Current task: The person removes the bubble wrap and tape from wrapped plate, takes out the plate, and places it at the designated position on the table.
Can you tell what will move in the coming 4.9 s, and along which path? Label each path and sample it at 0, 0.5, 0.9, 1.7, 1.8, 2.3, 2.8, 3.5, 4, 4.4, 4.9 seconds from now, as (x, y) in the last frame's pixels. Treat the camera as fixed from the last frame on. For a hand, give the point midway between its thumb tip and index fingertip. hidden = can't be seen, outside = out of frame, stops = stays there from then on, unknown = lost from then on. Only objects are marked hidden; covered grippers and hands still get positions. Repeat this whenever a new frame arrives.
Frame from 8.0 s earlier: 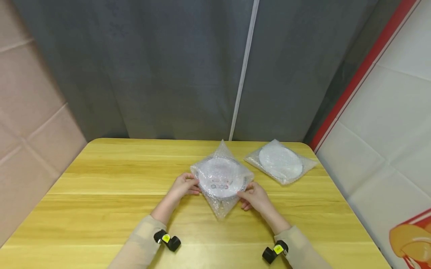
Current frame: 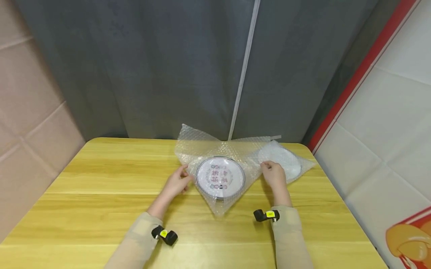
left hand: (189, 171) (186, 163) (184, 158) (176, 160) (176, 160) (173, 162) (174, 168) (174, 171) (174, 178) (179, 184) (179, 188)
right hand: (264, 164) (266, 164) (266, 164) (266, 168) (266, 168) (268, 170) (268, 173) (268, 174) (269, 178) (265, 186) (259, 193)

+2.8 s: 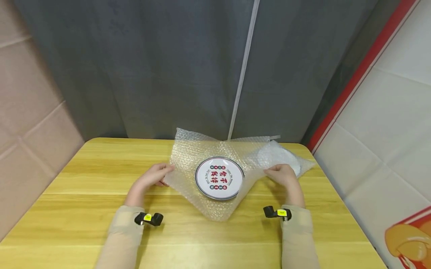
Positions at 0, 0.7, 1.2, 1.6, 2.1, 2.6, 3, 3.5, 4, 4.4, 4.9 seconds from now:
left hand: (172, 169) (172, 172) (173, 179) (177, 185) (178, 189) (179, 191) (179, 191) (182, 192) (188, 191) (190, 185) (196, 177)
right hand: (268, 173) (269, 174) (269, 178) (265, 186) (259, 193) (256, 194) (255, 194) (251, 196) (251, 197) (250, 197) (246, 189)

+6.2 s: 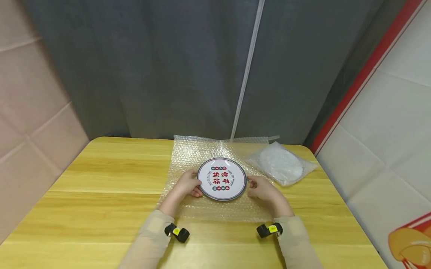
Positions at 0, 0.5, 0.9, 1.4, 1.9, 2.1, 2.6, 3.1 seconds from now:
white plate with red characters: (222, 179) (222, 179) (221, 179) (216, 176) (209, 172) (206, 171) (197, 166) (185, 160)
left hand: (199, 178) (199, 178) (199, 178) (194, 176) (187, 173) (183, 171) (174, 169) (161, 165)

